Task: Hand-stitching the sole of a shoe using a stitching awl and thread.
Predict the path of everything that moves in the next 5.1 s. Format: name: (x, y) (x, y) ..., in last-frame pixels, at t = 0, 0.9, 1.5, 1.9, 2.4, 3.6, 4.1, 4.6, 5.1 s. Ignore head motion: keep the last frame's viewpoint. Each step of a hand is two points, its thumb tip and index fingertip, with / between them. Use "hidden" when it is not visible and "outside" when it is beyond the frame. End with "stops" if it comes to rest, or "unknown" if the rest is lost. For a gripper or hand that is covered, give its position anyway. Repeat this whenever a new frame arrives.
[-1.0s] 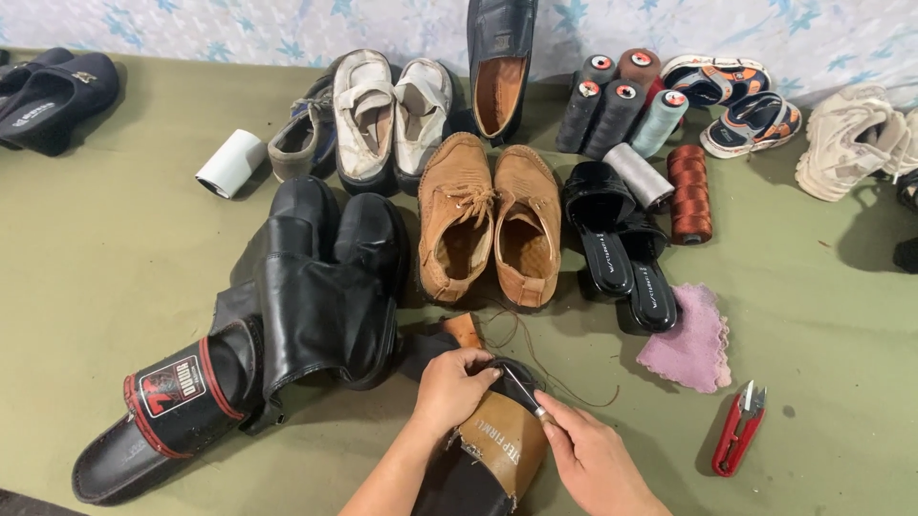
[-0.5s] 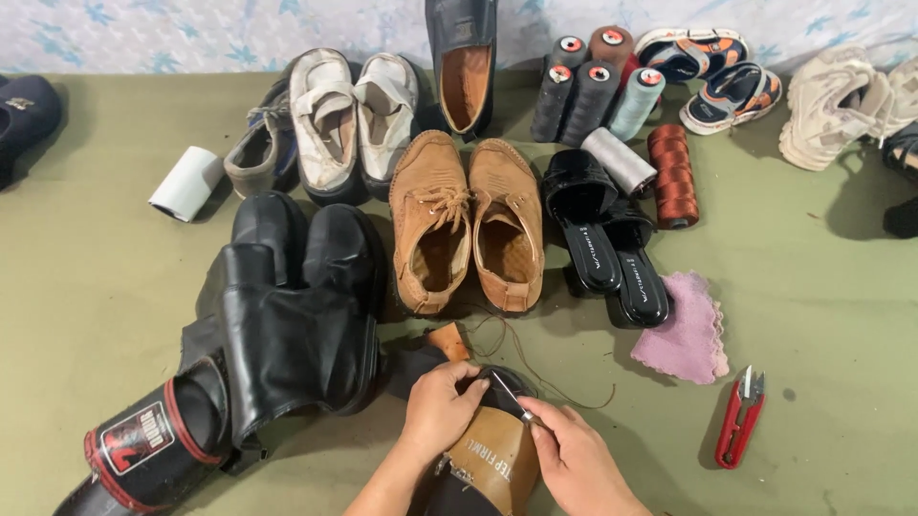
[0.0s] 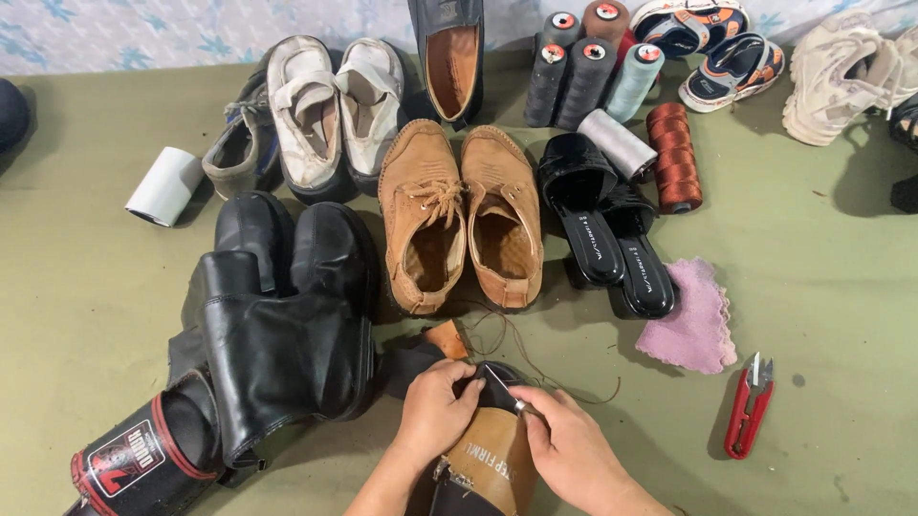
black slide sandal with tan strap: (480, 454) (481, 461) (497, 500) (496, 501) (496, 501) (493, 490) (500, 493) stops
wooden-handled stitching awl: (522, 407) (520, 402) (519, 424) (537, 440) (534, 440) (546, 439) (552, 443) (558, 454) (562, 463)
left hand: (479, 382)/(478, 377) (473, 385)/(476, 383) (475, 411)/(486, 405) (470, 383)/(466, 415) (503, 361)/(499, 367) (508, 415)/(514, 417) (507, 421)/(517, 412) (512, 426)/(523, 415) (514, 429)/(525, 416)
right hand: (533, 415)/(510, 390) (524, 400)/(507, 396) (529, 433)/(512, 416) (543, 457)/(526, 427) (543, 456)/(527, 427) (553, 454)/(537, 425) (563, 450)/(539, 434) (569, 459)/(546, 442) (577, 476)/(557, 448)

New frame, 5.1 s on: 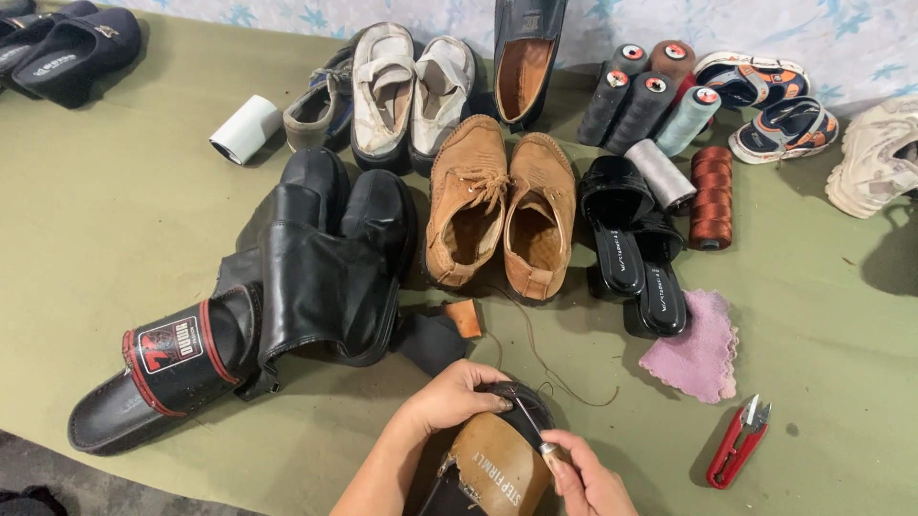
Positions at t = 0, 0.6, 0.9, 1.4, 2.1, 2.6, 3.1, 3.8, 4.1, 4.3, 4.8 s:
wooden-handled stitching awl: (546, 449) (552, 442) (549, 452) (550, 454) (557, 451) (555, 445) (562, 440) (617, 410) (569, 392) (567, 391) (623, 435)
brown stitching thread: (534, 351) (534, 351) (534, 351) (534, 351) (532, 350) (535, 354) (536, 358) (541, 377) (532, 365) stops
left hand: (510, 404)/(522, 396) (507, 400)/(528, 378) (507, 403)/(528, 383) (508, 403)/(529, 377) (502, 385)/(499, 362) (517, 382)/(518, 383) (521, 387)/(515, 395) (522, 383)/(533, 379) (520, 390)/(531, 379) (523, 391)/(533, 386) (507, 335)/(497, 347)
right hand: (558, 461)/(545, 435) (560, 459)/(546, 430) (554, 473)/(544, 441) (555, 474)/(548, 442) (562, 472)/(552, 436) (561, 462)/(550, 424) (565, 462)/(556, 424) (587, 417)/(582, 390) (545, 383)/(540, 382) (543, 377)/(537, 381) (615, 444)/(616, 431)

